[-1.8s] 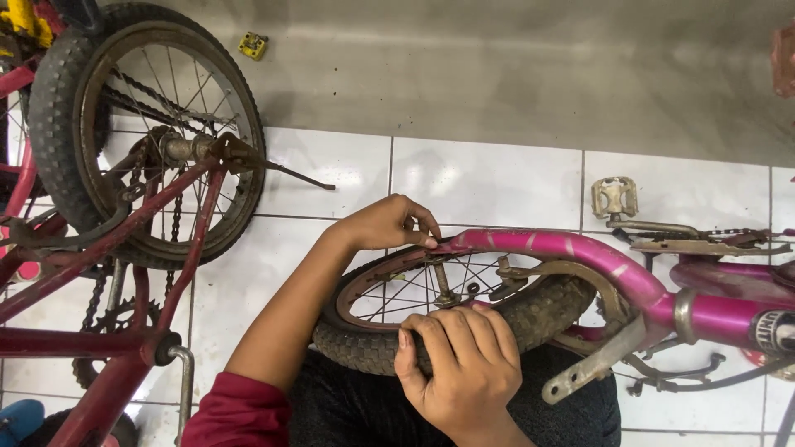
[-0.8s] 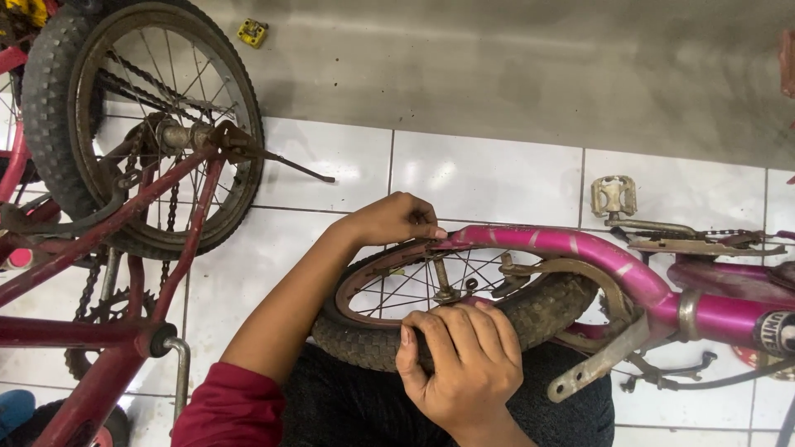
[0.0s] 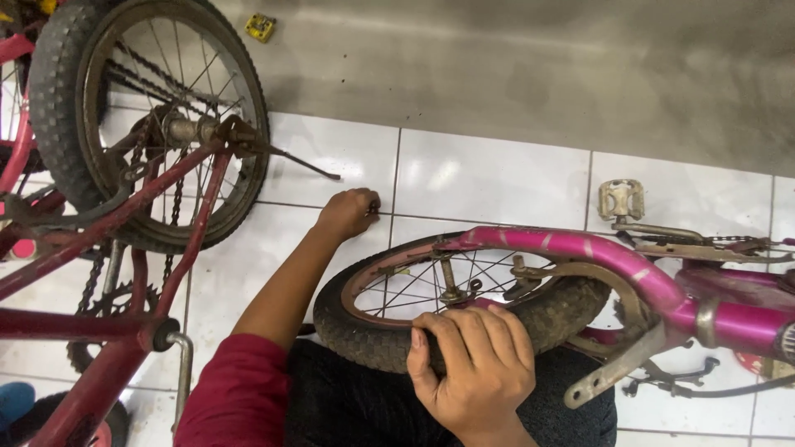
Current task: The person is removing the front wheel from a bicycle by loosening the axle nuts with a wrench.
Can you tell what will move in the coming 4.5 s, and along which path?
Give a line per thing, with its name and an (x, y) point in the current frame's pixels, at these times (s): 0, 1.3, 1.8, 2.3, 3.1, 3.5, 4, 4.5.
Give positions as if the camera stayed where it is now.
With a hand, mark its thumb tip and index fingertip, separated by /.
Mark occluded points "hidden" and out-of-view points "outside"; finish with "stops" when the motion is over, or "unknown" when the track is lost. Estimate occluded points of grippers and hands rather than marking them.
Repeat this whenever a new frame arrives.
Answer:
front wheel with pink rim: (453, 300) (461, 349) (492, 357) (475, 327) (488, 332) (491, 327) (483, 320) (484, 317)
dark axle nut: (374, 211) (389, 256) (389, 256) hidden hidden hidden hidden hidden
silver axle nut: (475, 286) (475, 286) (475, 286) (475, 286) (457, 285) stops
left hand: (370, 219)/(372, 209) (373, 255)/(379, 246) (435, 388)/(410, 345) (416, 346)/(405, 343) (422, 345)/(417, 357) (419, 331)/(409, 346) (419, 329)/(408, 336) (419, 330)/(408, 333)
right hand: (418, 327)/(425, 321) (455, 382)/(439, 343) (483, 357)/(490, 341) (463, 341)/(475, 323) (457, 303)/(463, 289) (457, 300)/(451, 293) stops

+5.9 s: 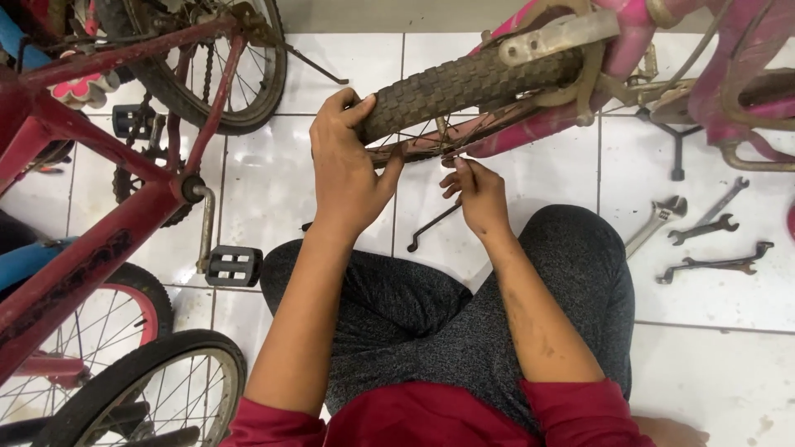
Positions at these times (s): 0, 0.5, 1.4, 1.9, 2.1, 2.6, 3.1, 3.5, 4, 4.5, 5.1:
front wheel with pink rim: (453, 102) (452, 100) (452, 100) (449, 101) (450, 102) (451, 103) (452, 102) (450, 108) (451, 107) (437, 113) (437, 113)
silver axle nut: (451, 161) (451, 159) (451, 160) (449, 160) (447, 158) (444, 160) (448, 162) (448, 164) (447, 166) (442, 195) (412, 204)
left hand: (403, 146)/(371, 102) (402, 145)/(369, 99) (396, 145)/(366, 96) (395, 149)/(365, 97) (394, 149)/(365, 98) (391, 150)/(364, 98) (395, 151)/(366, 99) (398, 152)/(368, 101) (396, 153)/(367, 103) (370, 175)/(343, 146) (413, 215)/(414, 195)
right hand: (460, 161)/(445, 168) (460, 156)/(436, 163) (468, 154)/(437, 169) (464, 155)/(438, 168) (449, 164)/(443, 168) (440, 167)/(445, 171) (455, 167)/(450, 163) (460, 169)/(447, 165) (454, 170)/(443, 175) (440, 188)/(432, 176) (425, 203)/(413, 190)

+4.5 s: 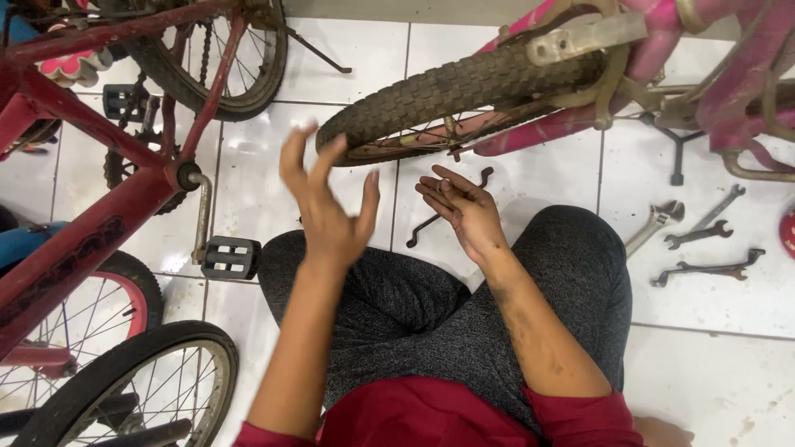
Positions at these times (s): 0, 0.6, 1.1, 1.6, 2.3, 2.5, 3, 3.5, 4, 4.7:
front wheel with pink rim: (457, 106) (457, 106) (457, 106) (457, 106) (457, 106) (457, 106) (457, 106) (457, 106) (457, 106) (460, 81)
silver axle nut: (445, 189) (408, 196) (391, 200) (365, 188) (367, 180) (367, 178) (369, 174) (401, 174) stops
left hand: (373, 167)/(346, 136) (414, 209)/(416, 188) (401, 211)/(402, 197) (376, 204)/(376, 189) (363, 183)/(362, 189) (368, 187)/(366, 191) (376, 189)/(373, 182) (387, 208)/(395, 203) (376, 155)/(387, 134) (448, 93)/(426, 40)
right hand: (443, 181)/(435, 168) (427, 196)/(414, 182) (407, 205)/(401, 191) (399, 186)/(393, 177) (380, 197)/(390, 188) (402, 209)/(405, 192) (392, 198)/(398, 173) (430, 200)/(439, 171) (465, 165)/(474, 140) (457, 170)/(471, 138)

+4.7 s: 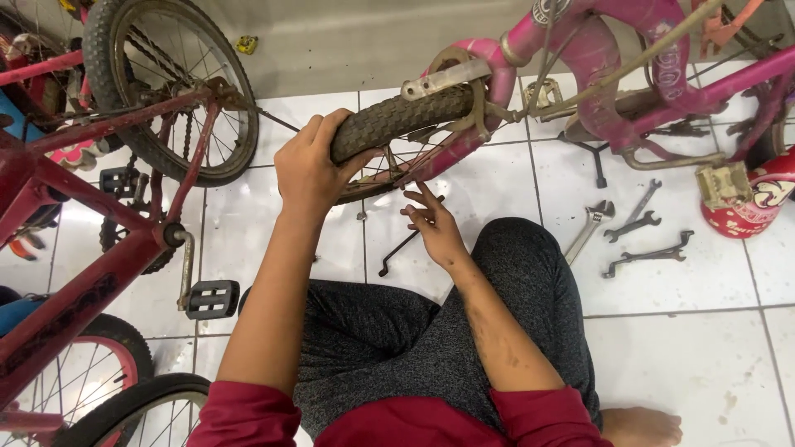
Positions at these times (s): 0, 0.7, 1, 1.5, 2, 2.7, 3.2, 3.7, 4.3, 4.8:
pink bicycle: (602, 75) (602, 75) (602, 75) (602, 75) (602, 75) (617, 72) (614, 96) (599, 96) (607, 98) (616, 88)
front wheel with pink rim: (391, 139) (390, 136) (386, 137) (391, 137) (394, 136) (386, 148) (392, 157) (392, 157) (390, 144) (380, 142)
left hand: (377, 149)/(349, 114) (377, 143)/(348, 111) (378, 144)/(344, 110) (377, 142)/(345, 111) (373, 140)/(343, 106) (364, 141)/(338, 112) (367, 168)/(340, 133) (359, 164)/(333, 127) (365, 152)/(338, 113) (406, 129)/(381, 94)
right hand: (409, 209)/(418, 182) (407, 197)/(443, 167) (413, 179)/(433, 160) (415, 183)/(418, 170) (465, 172)/(477, 153) (550, 35)/outside outside (578, 18)/outside (491, 120)/(518, 89) (534, 135)/(510, 98)

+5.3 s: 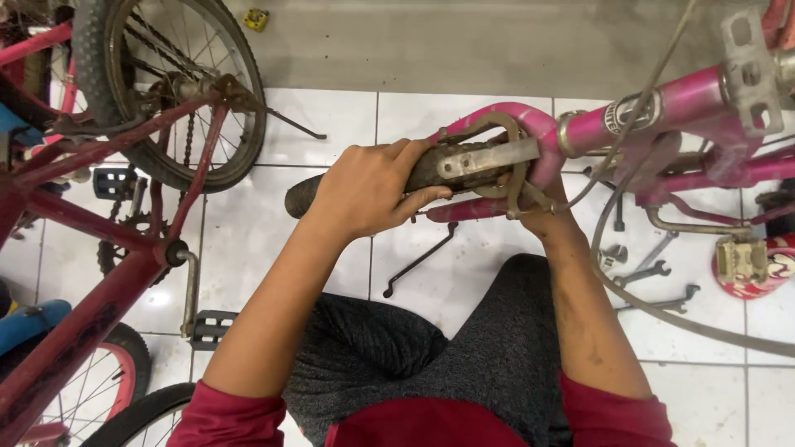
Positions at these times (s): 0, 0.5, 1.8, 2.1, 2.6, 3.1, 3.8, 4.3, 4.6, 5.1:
pink bicycle: (652, 130) (652, 143) (657, 142) (654, 137) (657, 144) (661, 133) (637, 138) (634, 134) (639, 135) (627, 135)
front wheel with pink rim: (410, 180) (413, 184) (411, 185) (408, 181) (405, 185) (394, 181) (391, 177) (388, 170) (393, 169) (395, 171)
left hand: (446, 191)/(426, 147) (445, 184)/(419, 153) (438, 155)/(411, 151) (398, 167)/(367, 159) (404, 169)/(369, 162) (345, 162)/(321, 180) (296, 180)/(300, 181) (291, 174)/(300, 175) (272, 179)/(294, 179) (271, 179)/(292, 186)
right hand: (494, 181)/(503, 136) (467, 190)/(497, 128) (501, 144)/(488, 126) (504, 156)/(515, 129) (491, 166)/(512, 129) (494, 118)/(510, 183) (529, 195)/(542, 135) (518, 193)/(525, 139) (526, 217)/(529, 170) (518, 175)/(519, 128)

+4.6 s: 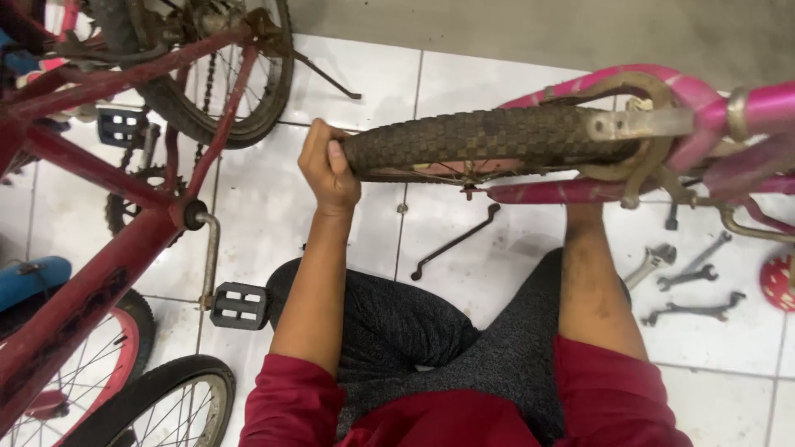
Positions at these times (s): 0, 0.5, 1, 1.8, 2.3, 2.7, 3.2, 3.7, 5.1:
pink bicycle: (745, 137) (741, 135) (736, 128) outside outside outside outside outside (780, 139)
front wheel with pink rim: (472, 147) (474, 149) (492, 143) (514, 167) (498, 157) (492, 164) (495, 161) (496, 161) (479, 167)
left hand: (334, 144)/(351, 146) (333, 144)/(348, 154) (498, 175)/(459, 100) (570, 169)/(521, 127) (566, 100)/(546, 103) (572, 117)/(546, 108) (554, 111)/(545, 100) (490, 180)/(512, 124) (494, 183)/(503, 124)
right hand: (599, 214)/(610, 163) (608, 168)/(615, 114) (660, 161)/(643, 101) (625, 217)/(649, 178) (573, 170)/(567, 195) (560, 168)/(565, 166) (559, 177)/(567, 164) (572, 170)/(579, 179) (539, 202)/(561, 183)

